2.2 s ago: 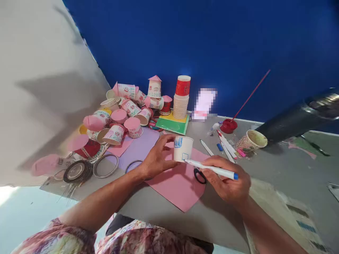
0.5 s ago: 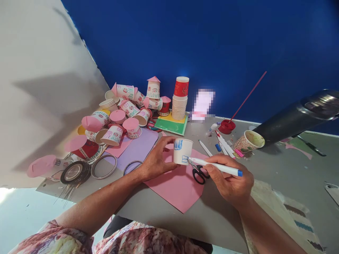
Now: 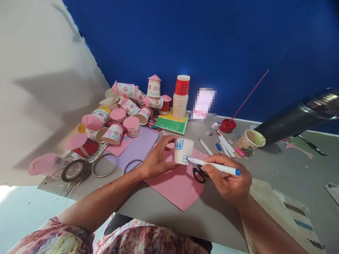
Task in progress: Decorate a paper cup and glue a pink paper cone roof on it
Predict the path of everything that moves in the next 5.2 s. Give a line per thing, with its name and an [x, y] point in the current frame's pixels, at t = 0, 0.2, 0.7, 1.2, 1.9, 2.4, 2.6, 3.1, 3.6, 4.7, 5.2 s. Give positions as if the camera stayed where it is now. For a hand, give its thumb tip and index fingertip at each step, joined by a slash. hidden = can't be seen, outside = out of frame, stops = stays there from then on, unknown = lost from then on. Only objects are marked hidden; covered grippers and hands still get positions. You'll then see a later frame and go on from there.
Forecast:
white paper cup with drawings: [183, 152] [183, 150] [184, 152] [184, 152] [184, 151] [183, 150] [184, 151] [184, 156] [185, 156] [186, 159] [187, 159]
white marker with blue end: [215, 166] [214, 167] [215, 166] [214, 168] [215, 165] [221, 164] [225, 157] [233, 166] [222, 169] stops
left hand: [179, 164]/[180, 140] [179, 162]/[180, 139] [180, 164]/[180, 140] [180, 164]/[180, 140] [180, 164]/[180, 141] [180, 163]/[179, 139] [183, 166]/[181, 141] [181, 170]/[183, 142] [180, 170]/[184, 144] stops
right hand: [206, 164]/[203, 164] [206, 165]/[203, 166] [206, 164]/[204, 163] [206, 166]/[203, 167] [206, 164]/[205, 164] [211, 164]/[208, 159] [215, 157]/[211, 148] [221, 164]/[215, 159] [211, 167]/[206, 165] [211, 167]/[207, 165] [209, 168]/[205, 167]

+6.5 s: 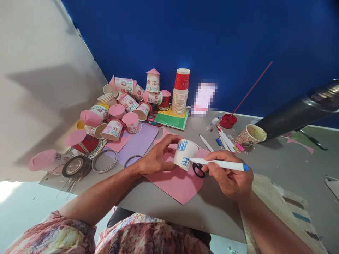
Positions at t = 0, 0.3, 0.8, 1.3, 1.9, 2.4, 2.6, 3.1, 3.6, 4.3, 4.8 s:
white paper cup with drawings: [186, 155] [186, 154] [185, 152] [185, 155] [187, 141] [179, 141] [179, 144] [183, 147] [172, 136] [174, 137] [176, 143]
white marker with blue end: [219, 164] [220, 163] [226, 160] [220, 150] [207, 157] [199, 162] [209, 150] [203, 152] [199, 145] [194, 148] [194, 148]
white marker with green end: [207, 143] [207, 143] [207, 143] [207, 143] [207, 143] [207, 143] [207, 143] [207, 143] [208, 140] [209, 137] [216, 152]
left hand: [177, 167]/[185, 141] [179, 167]/[184, 140] [180, 165]/[183, 139] [179, 168]/[183, 139] [187, 162]/[184, 140] [180, 159]/[174, 131] [173, 156]/[175, 128] [179, 159]/[179, 134] [169, 145]/[167, 125] [172, 147]/[169, 127] [168, 155]/[174, 130]
right hand: [208, 162]/[204, 163] [209, 161]/[205, 162] [216, 159]/[212, 157] [208, 150]/[206, 144] [197, 155]/[194, 154] [193, 165]/[189, 161] [197, 153]/[199, 149] [195, 155]/[193, 153] [202, 149]/[191, 145] [212, 145]/[207, 140] [216, 155]/[206, 148]

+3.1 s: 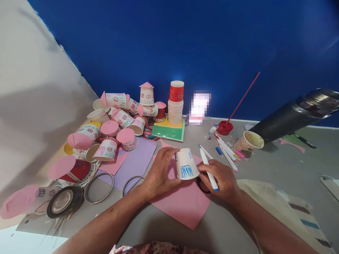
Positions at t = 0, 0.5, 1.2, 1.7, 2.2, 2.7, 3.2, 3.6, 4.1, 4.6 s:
white paper cup with drawings: [186, 164] [174, 153] [175, 153] [179, 160] [180, 164] [181, 164] [181, 165] [182, 166] stops
white marker with blue end: [209, 169] [202, 159] [197, 161] stops
white marker with green end: [207, 152] [209, 150] [211, 148] [227, 175] [221, 183] [223, 186] [220, 186] [219, 187] [219, 189] [222, 190]
left hand: [184, 178]/[182, 151] [171, 162]/[168, 142] [175, 164]/[169, 143] [172, 175]/[175, 146] [175, 177]/[181, 152] [174, 178]/[181, 153] [173, 176]/[182, 154] [174, 177]/[183, 154] stops
right hand: [200, 171]/[198, 170] [205, 162]/[194, 159] [214, 156]/[208, 151] [226, 175]/[214, 168] [211, 180]/[209, 179] [211, 182]/[208, 180] [210, 184]/[207, 181] [209, 184]/[206, 181] [208, 185]/[207, 185] [211, 188]/[208, 186]

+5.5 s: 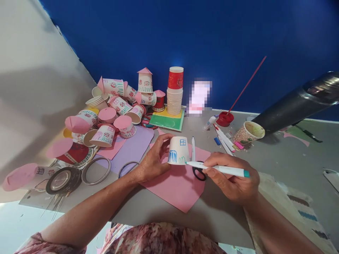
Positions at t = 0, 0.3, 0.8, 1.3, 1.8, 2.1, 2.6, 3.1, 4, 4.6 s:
white paper cup with drawings: [179, 151] [179, 151] [178, 148] [179, 149] [179, 149] [184, 156] [178, 153] [179, 154] [181, 153] [179, 151]
white marker with green end: [219, 169] [220, 168] [225, 159] [224, 165] [223, 148] [205, 149] [230, 163] [216, 172] [222, 169] [222, 167]
left hand: [173, 166]/[176, 140] [173, 167]/[175, 140] [177, 164]/[173, 139] [179, 165]/[173, 139] [184, 171]/[175, 139] [187, 182]/[183, 142] [176, 169]/[179, 138] [176, 170]/[181, 140] [175, 170]/[178, 140] [176, 171]/[175, 142]
right hand: [205, 168]/[204, 167] [208, 166]/[206, 166] [215, 159]/[211, 157] [213, 165]/[207, 166] [210, 155]/[211, 141] [190, 174]/[194, 142] [217, 163]/[212, 152] [204, 171]/[200, 170] [208, 168]/[205, 167] [212, 166]/[208, 166]

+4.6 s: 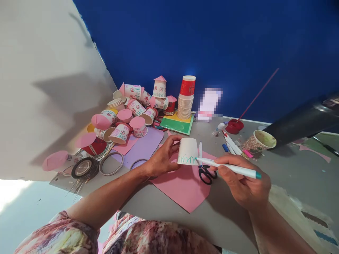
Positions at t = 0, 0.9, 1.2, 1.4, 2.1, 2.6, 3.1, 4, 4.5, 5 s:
white paper cup with drawings: [188, 152] [189, 150] [188, 150] [189, 150] [189, 151] [189, 150] [189, 150] [193, 161] [189, 157] [191, 159]
white marker with green end: [229, 168] [234, 168] [233, 167] [238, 164] [235, 165] [235, 166] [239, 168] [208, 156] [225, 175] [223, 172]
left hand: [184, 169]/[185, 143] [187, 171]/[184, 141] [188, 170]/[184, 139] [189, 170]/[185, 139] [189, 171]/[185, 140] [189, 170]/[184, 140] [190, 171]/[185, 140] [190, 181]/[197, 147] [185, 171]/[193, 146] [187, 175]/[194, 148]
right hand: [219, 167]/[215, 166] [225, 166]/[218, 166] [225, 165]/[218, 164] [229, 162]/[222, 160] [225, 162]/[220, 161] [226, 165]/[220, 163] [230, 165]/[220, 166] [195, 176]/[197, 147] [213, 175]/[208, 172] [211, 169]/[208, 169]

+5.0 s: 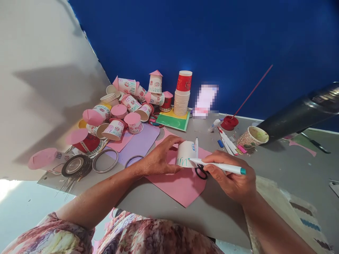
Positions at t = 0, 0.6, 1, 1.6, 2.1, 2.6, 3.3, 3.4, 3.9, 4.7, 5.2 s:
white paper cup with drawings: [186, 155] [186, 154] [188, 153] [188, 151] [188, 151] [188, 152] [188, 154] [187, 154] [188, 154] [188, 160] [193, 152]
white marker with green end: [218, 166] [218, 168] [222, 163] [228, 162] [233, 160] [229, 162] [225, 166] [225, 164] [229, 159] [202, 151] [213, 142]
left hand: [183, 171]/[189, 144] [183, 171]/[189, 144] [181, 169]/[187, 141] [179, 167]/[184, 140] [178, 166]/[185, 140] [178, 167]/[186, 141] [177, 168]/[186, 142] [177, 168]/[186, 143] [177, 168]/[186, 142] [181, 175]/[192, 148] [186, 170]/[189, 139]
right hand: [207, 164]/[203, 164] [207, 166]/[203, 168] [212, 161]/[207, 163] [217, 160]/[213, 164] [223, 156]/[217, 161] [218, 160]/[213, 163] [213, 164]/[208, 166] [214, 162]/[209, 164] [220, 157]/[213, 155] [190, 176]/[192, 145] [205, 164]/[208, 136]

